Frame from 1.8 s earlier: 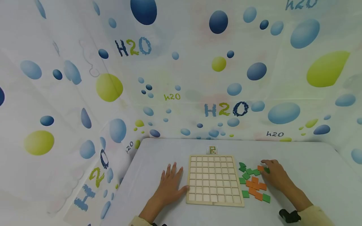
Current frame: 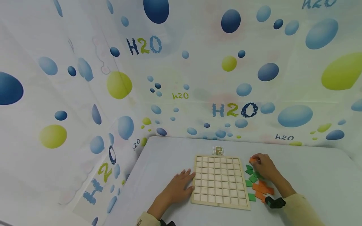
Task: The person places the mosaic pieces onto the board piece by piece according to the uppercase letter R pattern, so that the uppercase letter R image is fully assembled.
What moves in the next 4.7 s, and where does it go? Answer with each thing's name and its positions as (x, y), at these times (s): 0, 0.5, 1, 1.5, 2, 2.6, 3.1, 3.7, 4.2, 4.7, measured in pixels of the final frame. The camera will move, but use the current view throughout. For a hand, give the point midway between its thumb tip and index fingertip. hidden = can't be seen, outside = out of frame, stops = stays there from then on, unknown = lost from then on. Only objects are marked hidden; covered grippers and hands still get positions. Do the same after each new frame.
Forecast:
orange square tile: (252, 161) (228, 162) (212, 164) stops
green square tile: (275, 174) (275, 174) (275, 174) (275, 174) (275, 174) (275, 174) (276, 173) (274, 172) (269, 167) (260, 164)
right hand: (248, 160) (223, 161) (206, 164) (206, 166) (214, 166) (266, 169) (270, 172) (269, 172) (264, 167) (255, 164)

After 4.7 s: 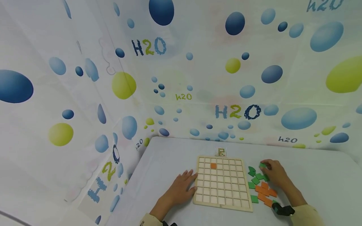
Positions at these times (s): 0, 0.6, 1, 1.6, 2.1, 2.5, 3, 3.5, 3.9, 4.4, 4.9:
green square tile: (262, 166) (246, 160) (227, 164) (219, 167) stops
orange square tile: (265, 185) (265, 185) (265, 185) (265, 185) (265, 185) (265, 185) (266, 185) (267, 186) (270, 184) (272, 174) (261, 163)
right hand: (257, 166) (239, 160) (221, 164) (215, 167) (215, 168) (216, 170) (240, 180) (260, 185) (263, 184) (266, 173) (255, 163)

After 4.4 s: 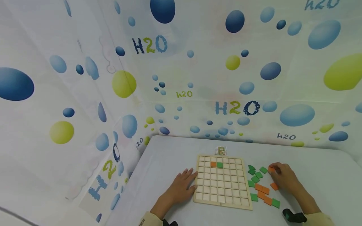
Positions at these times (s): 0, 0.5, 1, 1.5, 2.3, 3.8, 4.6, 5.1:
orange square tile: (271, 169) (260, 159) (249, 155) (233, 157) (227, 163) stops
green quarter-circle tile: (252, 168) (252, 168) (252, 168) hidden hidden (253, 161) (250, 163) (240, 161)
right hand: (266, 169) (255, 159) (243, 156) (227, 157) (221, 165) (247, 161) (244, 164) (233, 162)

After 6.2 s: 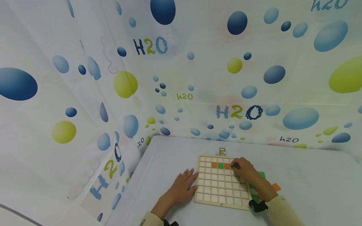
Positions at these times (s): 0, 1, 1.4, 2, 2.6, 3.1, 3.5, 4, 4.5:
green square tile: (261, 175) (260, 174) (261, 173) (261, 169) (254, 167) (250, 169) (238, 167) (219, 168) (214, 172)
right hand: (227, 169) (255, 170) (255, 169) (256, 170) (248, 168) (244, 169) (232, 167) (214, 169) (209, 173)

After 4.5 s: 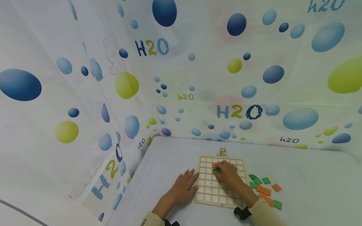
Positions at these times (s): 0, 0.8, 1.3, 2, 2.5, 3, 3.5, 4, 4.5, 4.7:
green square tile: (266, 180) (266, 180) (267, 178) (267, 175) (264, 174) (257, 169) (241, 167) (235, 172) stops
right hand: (210, 173) (213, 175) (241, 171) (263, 177) (259, 174) (252, 169) (235, 168) (230, 173) stops

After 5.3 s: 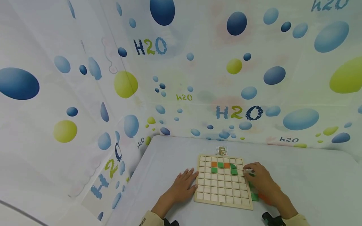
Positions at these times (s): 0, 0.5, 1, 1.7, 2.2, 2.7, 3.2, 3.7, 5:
orange square tile: (276, 187) (276, 187) (277, 184) (273, 182) (266, 177) (251, 170) (225, 173) (214, 176) (214, 176)
right hand: (239, 172) (268, 186) (270, 184) (267, 182) (260, 176) (245, 169) (218, 173) (209, 178) (236, 174)

